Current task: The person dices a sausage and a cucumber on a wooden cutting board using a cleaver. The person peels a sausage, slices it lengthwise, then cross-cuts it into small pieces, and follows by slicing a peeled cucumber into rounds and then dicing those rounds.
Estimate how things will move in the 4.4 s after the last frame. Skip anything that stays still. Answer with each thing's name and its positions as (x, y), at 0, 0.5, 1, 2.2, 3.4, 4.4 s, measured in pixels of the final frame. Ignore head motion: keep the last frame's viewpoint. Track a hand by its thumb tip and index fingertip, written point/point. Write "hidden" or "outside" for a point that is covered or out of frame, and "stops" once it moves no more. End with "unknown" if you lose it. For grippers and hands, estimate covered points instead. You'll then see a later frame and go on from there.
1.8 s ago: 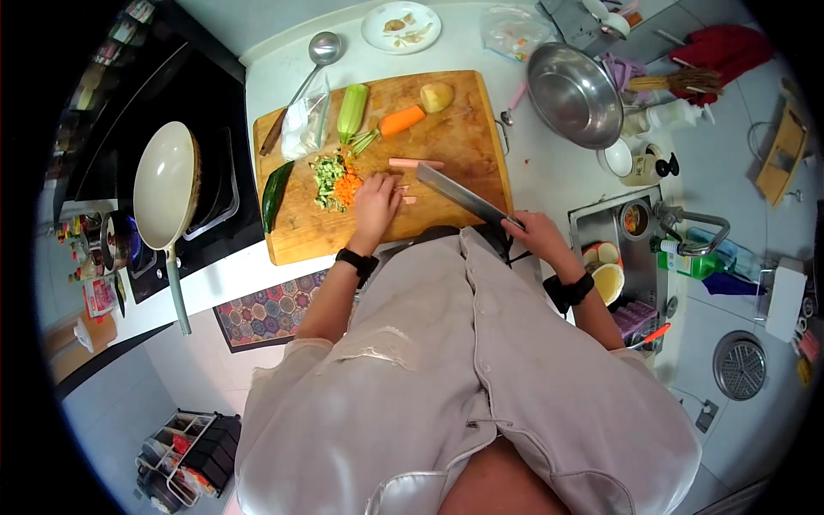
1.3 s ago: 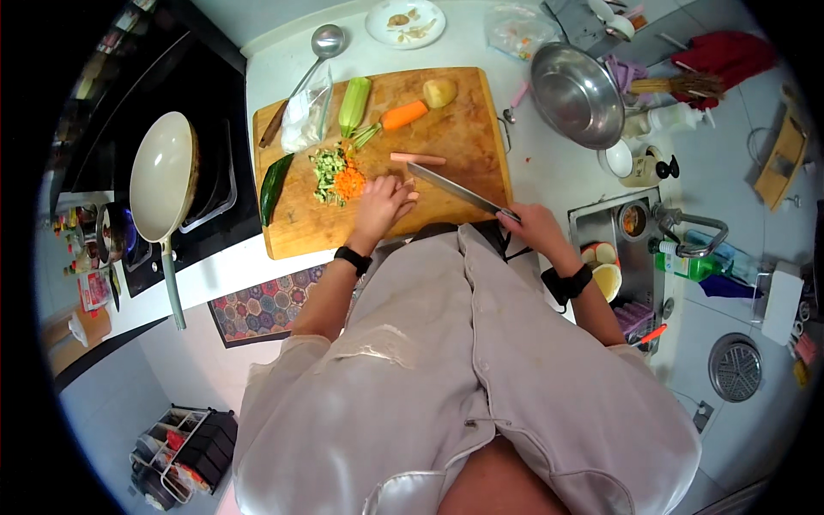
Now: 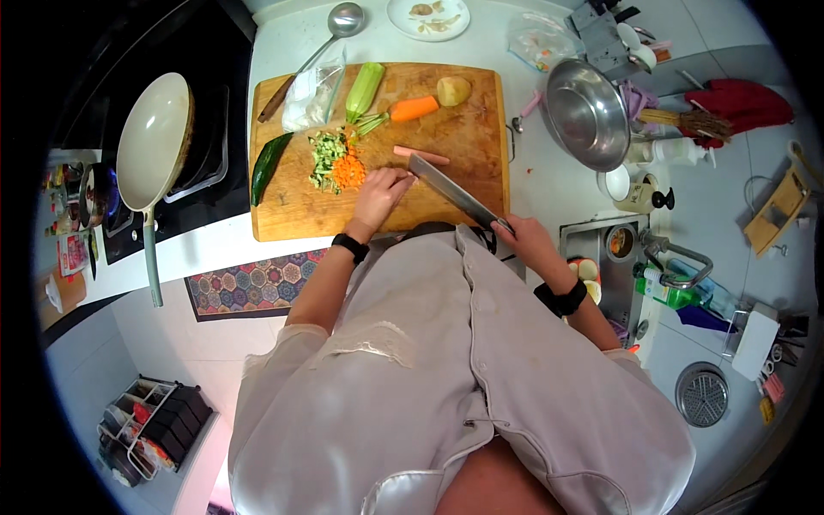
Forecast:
steel cleaver: (456, 192) (444, 188) (445, 187) (460, 181) (470, 177) (449, 192)
left hand: (407, 186)/(412, 179) (407, 188)/(413, 179) (410, 185)/(413, 179) (409, 178)/(408, 168) (408, 182)/(414, 173) (393, 198)/(401, 191)
right hand: (493, 225)/(507, 232) (482, 227)/(498, 232) (479, 225)/(491, 231) (501, 226)/(510, 232) (515, 223)/(519, 237) (486, 225)/(496, 234)

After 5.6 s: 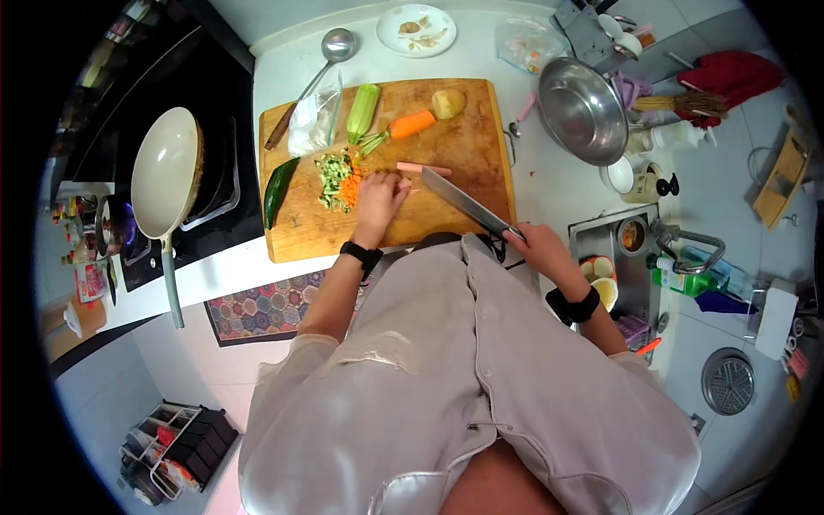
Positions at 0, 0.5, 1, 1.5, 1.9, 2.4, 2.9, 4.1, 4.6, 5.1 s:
steel cleaver: (465, 202) (455, 196) (441, 204) (442, 204) (442, 203) (439, 203) (455, 188) (474, 179) (482, 180) (442, 193)
bunch of thin sausage strips: (406, 187) (412, 189) (411, 192) (411, 193) (413, 192) (409, 192) (403, 187) hidden (374, 190) (374, 190)
long pink sausage piece: (422, 169) (422, 169) (422, 169) (422, 169) (422, 169) (422, 169) (422, 169) (422, 169) (438, 186) (442, 170)
left hand: (410, 190)/(401, 182) (416, 197)/(406, 185) (414, 191)/(406, 191) (413, 198)/(403, 196) (414, 197)/(406, 198) (409, 198)/(402, 196) (386, 164)/(394, 157) (390, 190)/(393, 177) (419, 193)/(426, 187) (421, 199)/(420, 193)
right hand: (507, 235)/(519, 240) (493, 233)/(509, 240) (476, 238)/(493, 239) (476, 240)/(493, 241) (478, 239)/(494, 240) (474, 238)/(490, 239) (499, 228)/(509, 238) (514, 216)/(528, 224) (514, 214)/(528, 221) (483, 220)/(505, 224)

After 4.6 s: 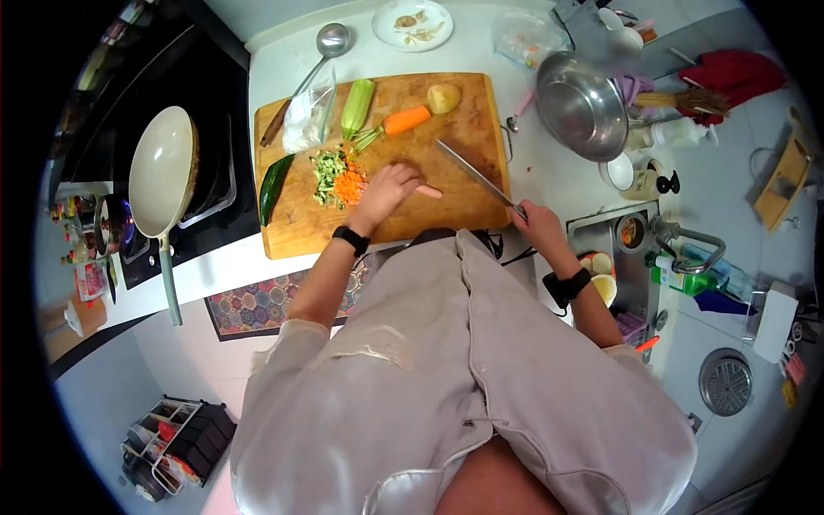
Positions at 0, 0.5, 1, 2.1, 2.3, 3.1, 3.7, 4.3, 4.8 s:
steel cleaver: (476, 175) (435, 189) (430, 194) (427, 193) (426, 190) (427, 190) (422, 192) (430, 178) (430, 185)
left hand: (412, 190)/(419, 183) (414, 195)/(413, 189) (407, 200)/(408, 195) (405, 203)/(409, 196) (407, 197)/(411, 191) (407, 201)/(413, 191) (407, 204)/(410, 197) (411, 199)/(416, 188) (412, 199)/(417, 187)
right hand: (509, 209)/(524, 216) (477, 217)/(500, 220) (474, 224)/(497, 229) (471, 219)/(492, 225) (466, 211)/(485, 222) (472, 214)/(495, 224) (465, 216)/(487, 224) (479, 203)/(496, 213) (476, 209)/(496, 219)

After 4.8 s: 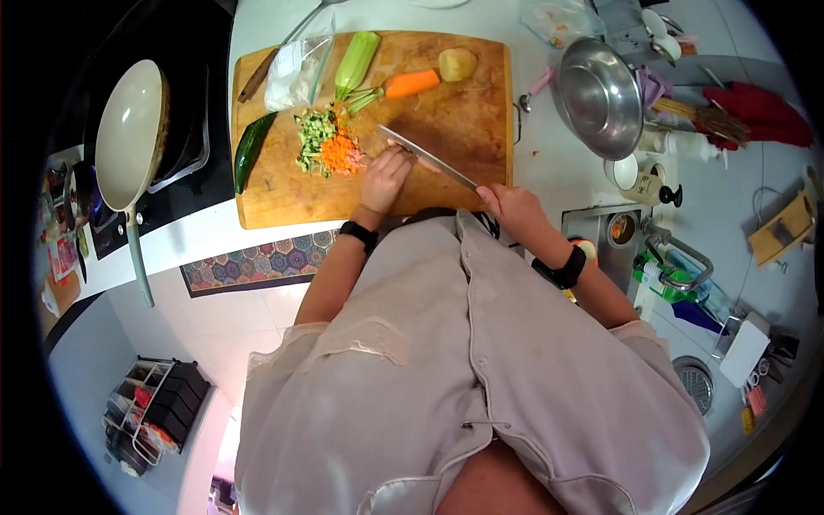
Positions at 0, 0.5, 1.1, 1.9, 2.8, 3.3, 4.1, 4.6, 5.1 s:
steel cleaver: (430, 158) (427, 159) (439, 139) (447, 136) (437, 130) (440, 129) (455, 122) (496, 107) (557, 111)
long pink sausage piece: (415, 156) (414, 156) (417, 145) (416, 149) (400, 131) (390, 121) (412, 138) stops
left hand: (406, 169)/(413, 157) (406, 170)/(414, 158) (409, 162)/(417, 150) (401, 138)/(401, 127) (401, 117)/(418, 105) (404, 114)/(418, 102) (400, 114)/(434, 109) (379, 114)/(402, 110) (437, 136)/(440, 135)
right hand: (478, 192)/(496, 204) (473, 191)/(492, 205) (484, 171)/(489, 190) (505, 177)/(508, 191) (498, 161)/(487, 197) (499, 161)/(488, 199) (511, 158)/(494, 194) (547, 157)/(521, 193) (589, 171)/(553, 197)

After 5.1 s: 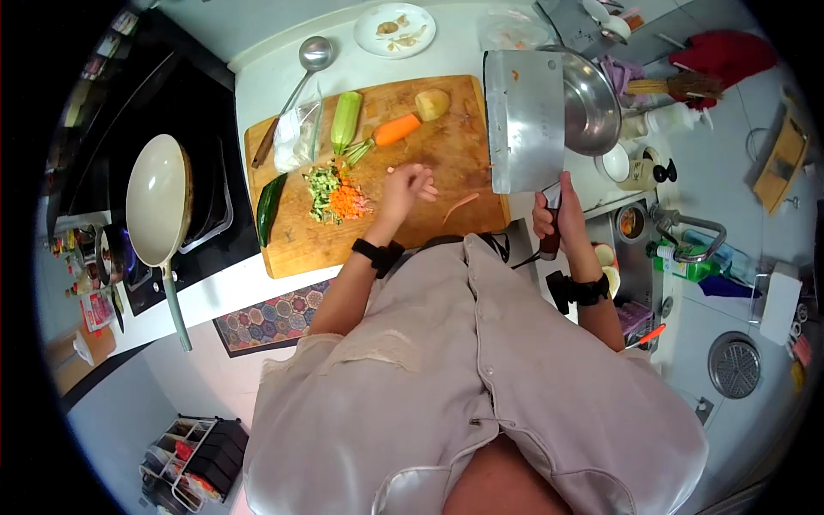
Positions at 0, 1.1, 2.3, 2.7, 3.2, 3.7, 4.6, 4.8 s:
steel cleaver: (524, 122) (518, 129) (495, 143) (466, 170) (448, 183) (450, 178) (472, 173) (472, 173)
left hand: (429, 173)/(433, 171) (463, 205)/(457, 196) (419, 187)/(421, 182) (419, 185)/(422, 180) (411, 181)/(407, 172) (411, 183)/(414, 172) (407, 185)/(415, 179) (407, 188)/(414, 182)
right hand: (567, 168)/(541, 202) (561, 174)/(536, 206) (541, 186)/(531, 216) (508, 199)/(511, 219) (488, 209)/(498, 223) (491, 202)/(500, 218) (508, 199)/(513, 219) (507, 200)/(512, 219)

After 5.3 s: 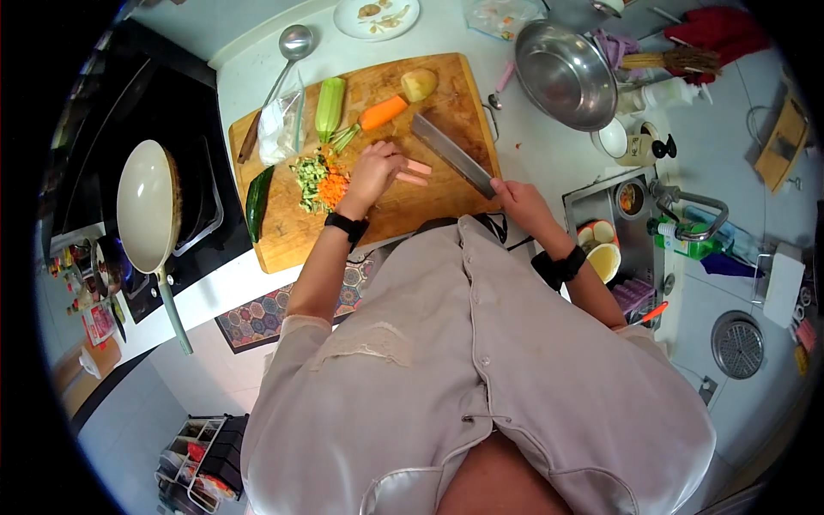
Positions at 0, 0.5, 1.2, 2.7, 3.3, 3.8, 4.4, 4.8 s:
steel cleaver: (455, 156) (432, 167) (435, 166) (415, 157) (412, 164) (411, 167) (410, 164) (420, 156)
left hand: (399, 167)/(401, 166) (393, 187)/(397, 179) (397, 185)/(404, 173) (404, 171)/(403, 164) stops
right hand: (493, 180)/(504, 200) (484, 192)/(494, 201) (486, 188)/(492, 198) (466, 184)/(483, 191) (460, 185)/(486, 192) (461, 189)/(486, 196) (457, 189)/(483, 198) (465, 176)/(477, 188)

